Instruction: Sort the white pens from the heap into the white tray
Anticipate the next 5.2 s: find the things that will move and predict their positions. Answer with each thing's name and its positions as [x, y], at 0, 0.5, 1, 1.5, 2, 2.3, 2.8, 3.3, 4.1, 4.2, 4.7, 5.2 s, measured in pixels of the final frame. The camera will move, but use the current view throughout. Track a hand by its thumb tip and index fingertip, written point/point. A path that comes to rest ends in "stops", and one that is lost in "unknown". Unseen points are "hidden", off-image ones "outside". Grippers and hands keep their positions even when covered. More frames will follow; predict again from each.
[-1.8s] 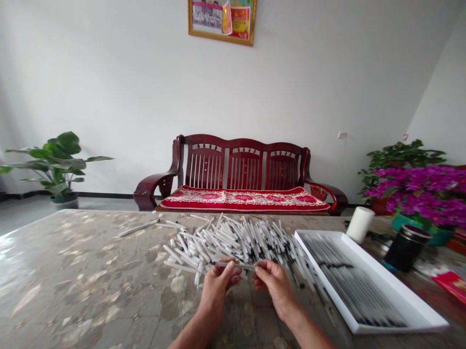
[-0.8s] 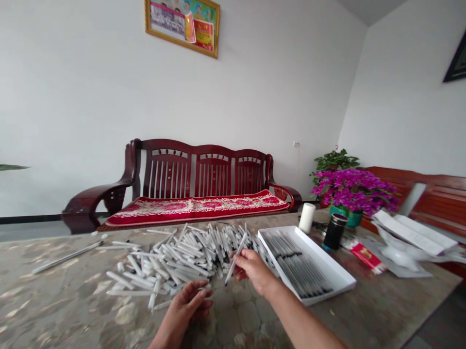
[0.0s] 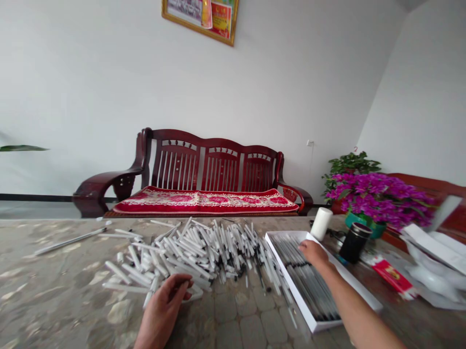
white translucent pen: hidden hidden hidden [187, 289] [171, 281] [172, 281] [201, 296] [186, 279] [187, 282] [187, 282] [192, 287] [193, 287]
thin ink refill: hidden hidden hidden [216, 298] [238, 283] [237, 285] hidden hidden hidden hidden hidden hidden
left hand: [195, 282]/[191, 281] [197, 290]/[197, 289] [204, 294]/[204, 296] [203, 284]/[203, 289] [175, 276]/[176, 280] [176, 276]/[176, 279] [210, 287]/[209, 297] [193, 276]/[190, 277] [199, 276]/[194, 279] [199, 276]/[194, 280] [207, 283]/[201, 285] [208, 284]/[202, 286]
right hand: [302, 246]/[300, 248] [253, 251]/[252, 247] unknown

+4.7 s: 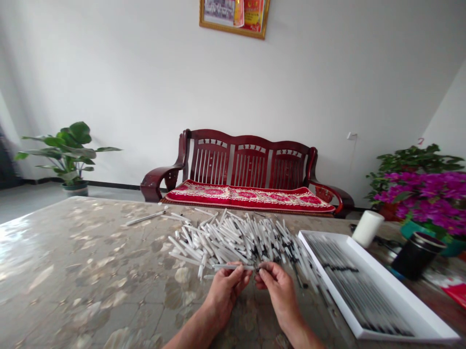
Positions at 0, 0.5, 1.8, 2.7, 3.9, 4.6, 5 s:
white translucent pen: [234, 267] [235, 267] [239, 269] [240, 269] [235, 263] [256, 270] [258, 272]
left hand: [247, 266]/[241, 267] [249, 267]/[243, 268] [250, 269]/[245, 271] [250, 267]/[247, 272] [243, 258]/[244, 269] [246, 277]/[253, 280] [246, 280]/[253, 283]
right hand: [260, 267]/[258, 267] [257, 268]/[257, 269] [256, 270]/[257, 286] [255, 270]/[255, 284] [268, 272]/[260, 268] [275, 262]/[274, 262] [275, 263]/[274, 263]

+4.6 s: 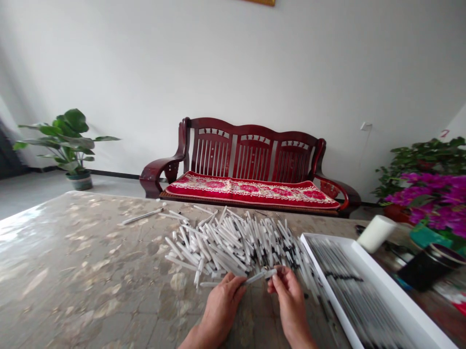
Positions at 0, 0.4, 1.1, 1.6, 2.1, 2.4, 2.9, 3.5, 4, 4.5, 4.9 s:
white translucent pen: [255, 278] [257, 280] [256, 282] [250, 285] [252, 281] [258, 278] [295, 280] [354, 247] hidden hidden hidden
left hand: [244, 287]/[251, 288] [244, 289]/[251, 292] [242, 289]/[251, 289] [239, 289]/[245, 293] [240, 288]/[246, 291] [246, 287]/[252, 292] [249, 291]/[254, 293] [249, 295]/[254, 300] [248, 293]/[255, 298] [246, 290]/[255, 295] [245, 287]/[253, 289]
right hand: [275, 272]/[274, 269] [275, 273]/[274, 270] [272, 276]/[272, 276] [264, 278]/[264, 282] [266, 274]/[264, 274] [260, 283]/[257, 278] [300, 267]/[295, 270] [353, 251]/[355, 257] [345, 249]/[341, 252] [271, 260]/[272, 259] [279, 263]/[278, 270]

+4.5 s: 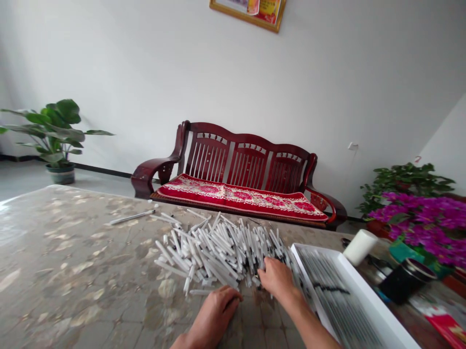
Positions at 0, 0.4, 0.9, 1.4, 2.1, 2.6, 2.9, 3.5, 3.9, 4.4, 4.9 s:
white translucent pen: hidden hidden [229, 282] [226, 278] [218, 273] [215, 271] [216, 271] [232, 284] [223, 272] [221, 273] [219, 274]
thin ink refill: hidden hidden hidden hidden [275, 283] [264, 294] [264, 294] hidden hidden hidden hidden
left hand: [237, 300]/[245, 305] [236, 296]/[243, 298] [235, 274]/[234, 285] [231, 271]/[231, 277] [222, 268]/[221, 272] [218, 267]/[218, 270] [219, 266]/[219, 270] [236, 277]/[236, 284] [224, 271]/[223, 272] [225, 272]/[222, 271] [228, 274]/[221, 274]
right hand: [262, 269]/[263, 269] [270, 273]/[269, 279] [260, 292]/[256, 294] [281, 290]/[276, 280] [279, 290]/[272, 285] [264, 297]/[260, 297] [263, 297]/[259, 296] [245, 295]/[245, 284] [273, 275]/[270, 275] [270, 278]/[264, 278] [245, 275]/[243, 275]

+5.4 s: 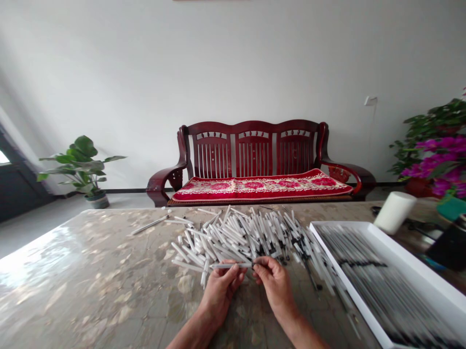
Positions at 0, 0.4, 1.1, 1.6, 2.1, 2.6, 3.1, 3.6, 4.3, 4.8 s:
white translucent pen: [232, 265] [233, 268] [238, 271] [240, 273] [237, 273] [246, 278] [244, 271] [238, 265] stops
left hand: [241, 266]/[234, 267] [242, 268]/[237, 270] [246, 271]/[242, 275] [246, 272]/[242, 274] [245, 272]/[242, 275] [250, 271]/[253, 277] [245, 266]/[243, 270] [240, 263]/[235, 264] [240, 261]/[235, 265] [240, 267]/[237, 268]
right hand: [253, 264]/[254, 264] [255, 263]/[254, 271] [257, 268]/[256, 280] [257, 267]/[259, 286] [258, 264]/[258, 284] [267, 262]/[272, 285] [281, 258]/[268, 248] [284, 257]/[270, 253] [264, 263]/[263, 260] [256, 267]/[257, 266]

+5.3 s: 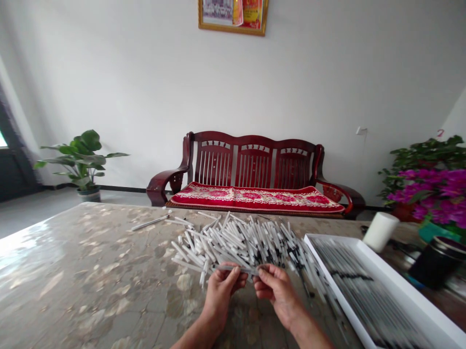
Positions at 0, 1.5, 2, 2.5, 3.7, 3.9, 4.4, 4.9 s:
white translucent pen: [240, 269] [350, 247] hidden hidden hidden hidden hidden hidden
thin ink refill: hidden hidden hidden hidden hidden hidden [278, 272] [270, 262]
right hand: [258, 269]/[257, 271] [347, 248]/[352, 253] [319, 241]/[313, 239] [283, 251]/[282, 248] [277, 260]/[270, 251] [285, 266]/[275, 260] [279, 274]/[279, 278] [264, 264]/[266, 266]

